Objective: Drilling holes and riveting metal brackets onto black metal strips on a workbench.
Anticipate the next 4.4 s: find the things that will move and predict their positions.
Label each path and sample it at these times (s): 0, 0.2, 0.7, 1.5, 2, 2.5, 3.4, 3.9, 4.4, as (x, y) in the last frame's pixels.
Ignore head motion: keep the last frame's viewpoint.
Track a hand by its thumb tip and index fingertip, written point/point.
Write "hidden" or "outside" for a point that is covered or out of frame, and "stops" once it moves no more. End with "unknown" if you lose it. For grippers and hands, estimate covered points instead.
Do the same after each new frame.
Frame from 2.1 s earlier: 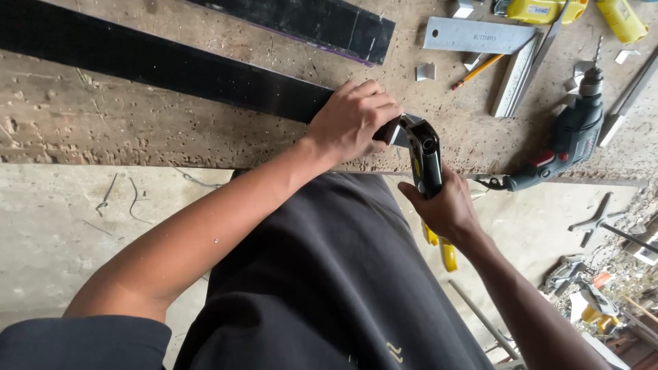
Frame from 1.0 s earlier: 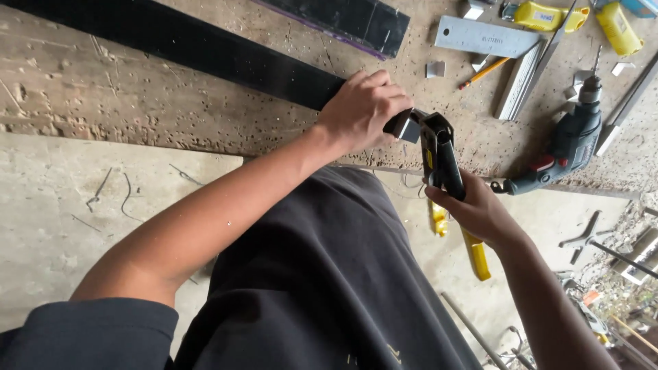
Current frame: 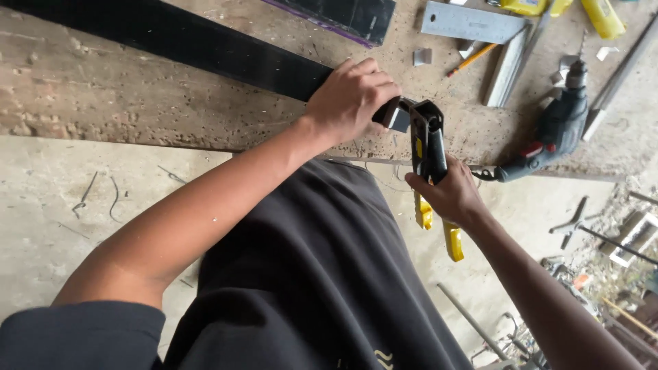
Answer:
yellow-handled rivet gun: (431, 170) (429, 171) (447, 204) (515, 118) (66, 263) (218, 90) (264, 112) (268, 122) (404, 91)
black metal strip with bracket: (200, 43) (203, 40) (224, 43) outside stops
small silver blind rivet: hidden hidden hidden hidden hidden hidden (379, 44) (384, 56) outside
left hand: (391, 96)/(400, 92) (388, 127)/(399, 89) (379, 138)/(396, 92) (480, 166)/(496, 69) (122, 235)/(82, 212) (270, 107)/(241, 48) (305, 134)/(280, 77) (305, 147)/(280, 86) (510, 133)/(495, 50)
right hand: (408, 178)/(422, 178) (400, 184)/(417, 179) (418, 209)/(428, 220) (458, 159)/(450, 146) outside outside outside/(392, 3) (417, 8)/(396, 25) (393, 122)/(401, 129)

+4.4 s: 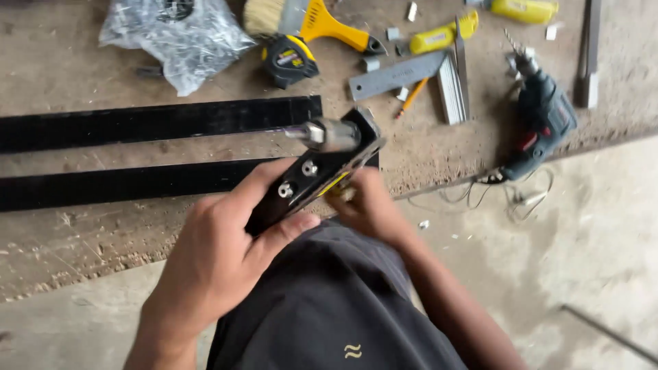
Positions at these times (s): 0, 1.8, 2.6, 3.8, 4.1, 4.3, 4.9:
yellow-handled rivet gun: (293, 190) (439, 116) stops
dark green electric drill: (543, 118) (619, 271) (434, 238) (417, 228) (404, 227) (410, 227) (402, 226)
black metal strip with bracket: (164, 181) (172, 182) (188, 185) (184, 188) (189, 185) (191, 185) (195, 184)
small silver blind rivet: (293, 132) (388, 81) stops
left hand: (320, 214)/(307, 163) (357, 185)/(350, 147) (354, 187)/(347, 153) stops
right hand: (328, 196)/(334, 200) (634, 228)/(616, 208) (444, 284)/(453, 224) (455, 274)/(422, 198) (451, 267)/(401, 195) (465, 273)/(406, 197) (462, 257)/(394, 198)

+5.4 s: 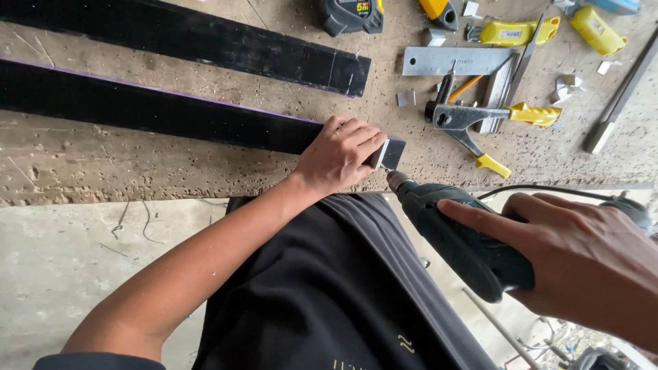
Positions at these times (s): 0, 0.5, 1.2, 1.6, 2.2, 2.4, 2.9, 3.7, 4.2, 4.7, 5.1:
yellow-handled rivet gun: (480, 120) (480, 120) (480, 120) (480, 120) (480, 120) (480, 120) (480, 120) (503, 132) (429, 241) (417, 243) (421, 237)
dark green electric drill: (460, 234) (473, 223) (468, 224) (462, 219) (485, 225) (584, 220) (628, 143) (601, 143) stops
black metal strip with bracket: (195, 116) (187, 113) (207, 116) (194, 113) (195, 117) (213, 121) (261, 138) (211, 122) (192, 124) (196, 118) (199, 117)
small silver blind rivet: (453, 66) (453, 66) (453, 66) (453, 66) (453, 66) (453, 66) (453, 66) (422, 127) (401, 167) (394, 171) (394, 168)
left hand: (373, 167)/(385, 136) (373, 166)/(386, 137) (374, 177)/(391, 118) (375, 167)/(387, 135) (377, 170)/(390, 138) (380, 180)/(396, 137) (383, 176)/(396, 140) (389, 176)/(395, 140) (383, 172)/(398, 142) stops
right hand: (512, 270)/(447, 200) (510, 267)/(462, 189) (495, 272)/(463, 187) (489, 264)/(462, 179) (511, 273)/(498, 192) (574, 240)/(559, 217) outside/(619, 145) (479, 159)/(497, 115) (441, 212)/(418, 201) (423, 215)/(402, 215) (442, 210)/(404, 207)

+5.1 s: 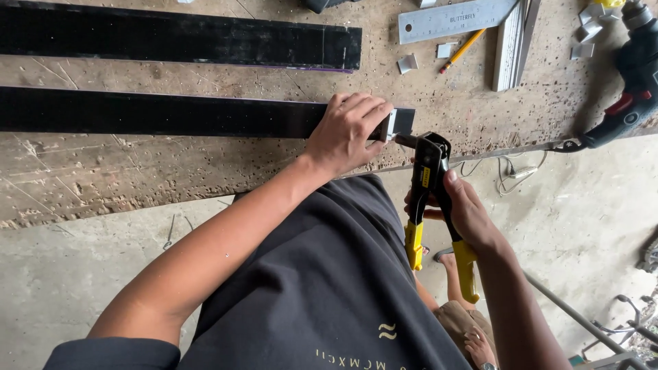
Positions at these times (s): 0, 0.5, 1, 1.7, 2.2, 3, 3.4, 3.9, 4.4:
yellow-handled rivet gun: (434, 206) (442, 199) (425, 202) (431, 202) (432, 200) (421, 202) (435, 201) (429, 199) (435, 203)
black metal strip with bracket: (195, 116) (194, 119) (201, 119) (210, 118) (210, 121) (205, 120) (218, 119) (214, 115) (199, 107)
right hand: (448, 172)/(411, 178) (468, 161)/(417, 158) (406, 172)/(410, 193) (407, 197)/(424, 196) (391, 194)/(413, 199) (412, 211)/(421, 215) (408, 206)/(439, 209) (403, 199)/(424, 204) (410, 204)/(422, 220)

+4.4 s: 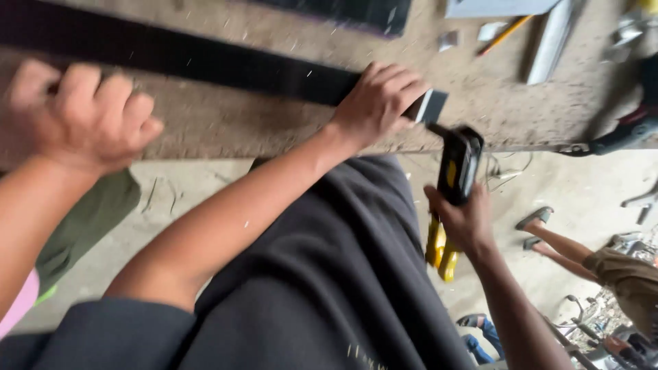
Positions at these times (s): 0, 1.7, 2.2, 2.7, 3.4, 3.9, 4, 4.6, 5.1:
yellow-handled rivet gun: (452, 195) (313, 231) (359, 174) (355, 180) (385, 168) (585, 69) (540, 75) (604, 173) (510, 73)
black metal strip with bracket: (211, 64) (225, 81) stops
small silver blind rivet: hidden hidden (538, 116) (480, 153) (489, 119) outside outside outside (593, 28)
left hand: (408, 129)/(424, 90) (117, 107)/(128, 124) (432, 190)/(420, 138) (420, 206)/(412, 153) (490, 188)/(466, 138) outside outside outside (583, 85)/(625, 41)
right hand: (431, 194)/(439, 211) outside (599, 131)/(644, 93) (547, 157)/(559, 145) (573, 206)/(607, 81) (579, 128)/(576, 115) (569, 133)/(573, 121) (503, 38)/(512, 19) outside

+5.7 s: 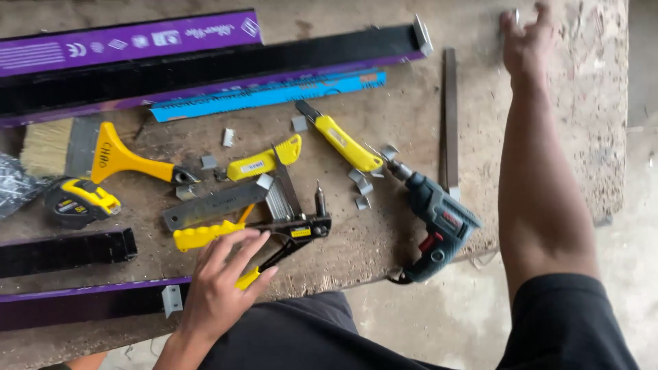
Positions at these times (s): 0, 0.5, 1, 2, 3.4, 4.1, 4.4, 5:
small flat metal file: (286, 183) (286, 183) (305, 189) (91, 330) (144, 300) (71, 344) (104, 313) (142, 303)
aluminium angle bracket: (512, 21) (231, 270) (88, 325) (76, 307) outside outside outside (48, 363)
left hand: (274, 268)/(266, 234) (228, 266)/(236, 249) (57, 319)/(86, 312) (63, 298)/(80, 302) outside outside outside/(8, 358) (34, 367)/outside
right hand: (510, 20)/(534, 5) (214, 295)/(217, 259) (295, 167)/(302, 156) outside (136, 364)/(108, 331) outside outside (167, 351)/(125, 335)

